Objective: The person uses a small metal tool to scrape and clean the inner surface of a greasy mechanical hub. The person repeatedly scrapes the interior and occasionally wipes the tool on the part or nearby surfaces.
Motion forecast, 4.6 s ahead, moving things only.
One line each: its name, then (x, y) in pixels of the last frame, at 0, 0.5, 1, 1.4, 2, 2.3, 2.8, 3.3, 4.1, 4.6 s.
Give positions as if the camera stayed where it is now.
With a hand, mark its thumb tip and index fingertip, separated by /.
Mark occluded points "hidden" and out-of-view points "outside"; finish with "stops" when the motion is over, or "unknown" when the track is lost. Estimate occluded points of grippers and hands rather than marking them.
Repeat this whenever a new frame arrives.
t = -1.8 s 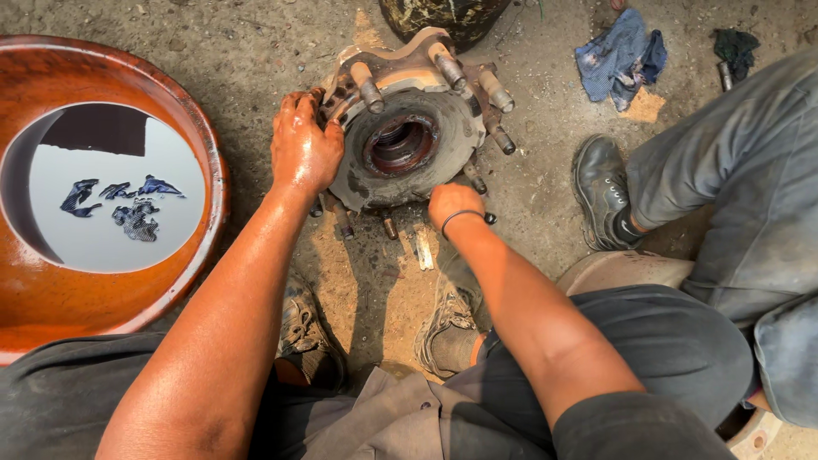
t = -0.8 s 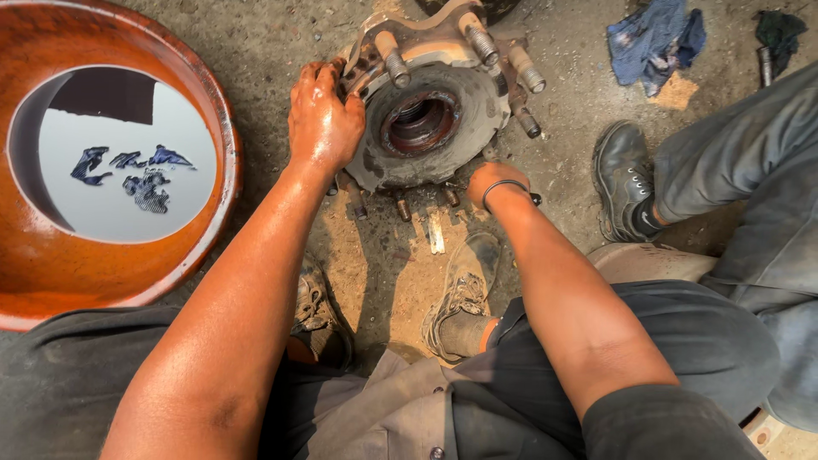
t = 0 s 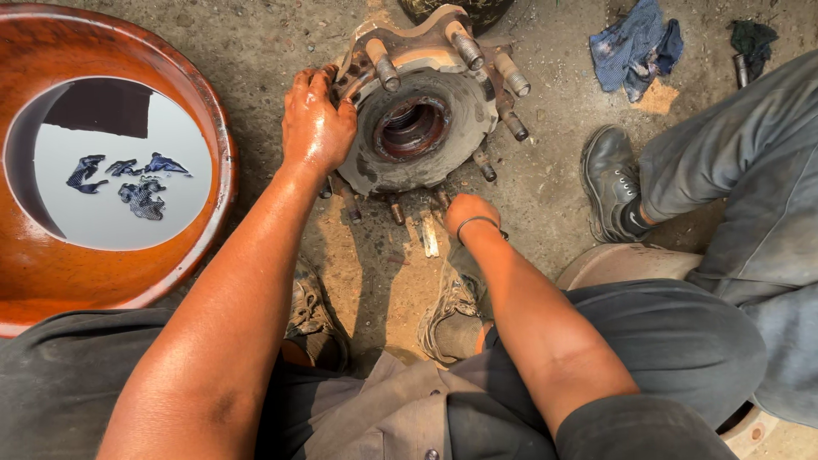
thin metal scraping tool: hidden (438, 189) (435, 189) hidden hidden hidden (384, 198) (383, 185) (392, 185) (391, 189)
left hand: (343, 101)/(327, 68) (343, 104)/(327, 70) (343, 103)/(328, 69) (345, 103)/(328, 67) (344, 102)/(329, 67) (338, 98)/(318, 65) (252, 148)/(223, 135) unknown
right hand: (450, 212)/(455, 211) (453, 204)/(458, 202) (453, 203)/(457, 203) (435, 219)/(439, 219) (422, 215)/(424, 210) (410, 220)/(412, 216) (406, 225)/(404, 222) (411, 210)/(408, 208) (420, 213)/(415, 212) (420, 217)/(417, 216)

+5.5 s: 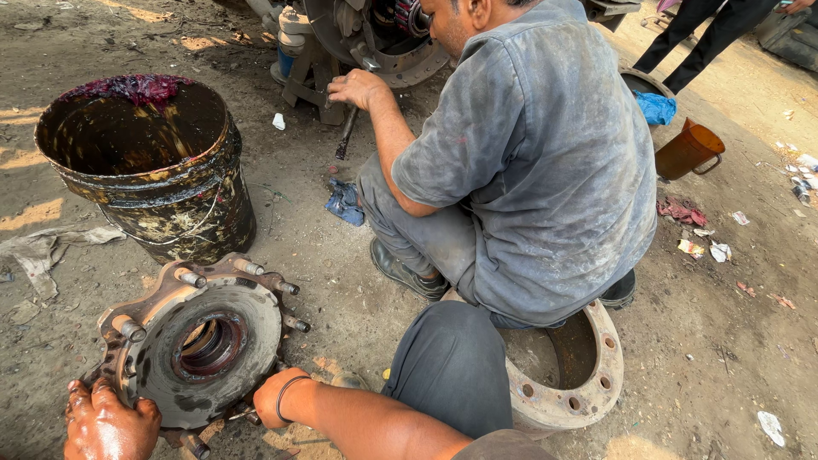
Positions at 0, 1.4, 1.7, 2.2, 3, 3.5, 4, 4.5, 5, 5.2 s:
thin metal scraping tool: (242, 414) (244, 402) (231, 418) (232, 414) (264, 367) (280, 343) (307, 334) (280, 332) (271, 324) (290, 363)
right hand: (282, 415)/(285, 415) (278, 409)/(281, 406) (266, 421)/(270, 419) (270, 417)/(275, 416) (281, 411)/(277, 408) (304, 347)/(305, 338) (307, 340)/(315, 329) (289, 341)/(298, 345) (297, 339)/(295, 338) (299, 361)/(300, 357)

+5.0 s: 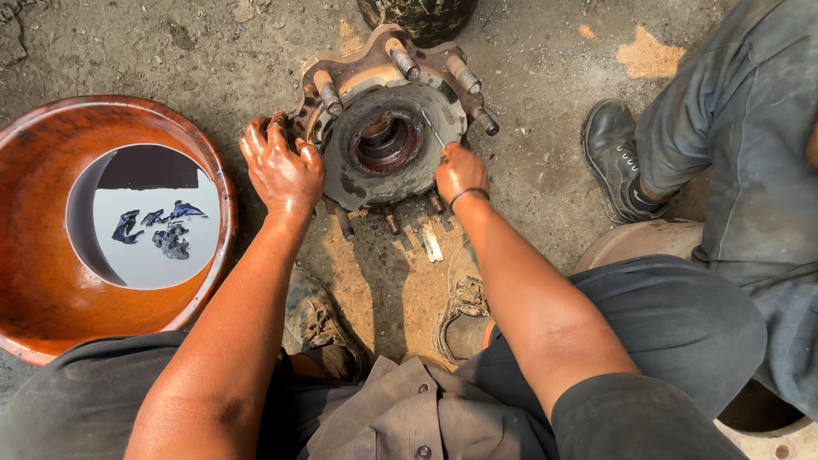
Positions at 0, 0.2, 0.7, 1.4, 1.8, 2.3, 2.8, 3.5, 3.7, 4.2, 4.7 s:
thin metal scraping tool: (435, 133) (434, 184) (434, 140) (441, 166) (443, 168) (445, 163) (444, 165) (443, 152) (433, 130) (440, 156) (441, 153)
right hand: (454, 164)/(450, 161) (445, 189)/(445, 184) (444, 172)/(443, 164) (438, 184)/(447, 186) (440, 182)/(448, 184) (441, 186)/(448, 190) (442, 180)/(449, 184) (439, 178)/(446, 182) (434, 162)/(442, 169) (437, 174)/(445, 175) (436, 169)/(446, 173)

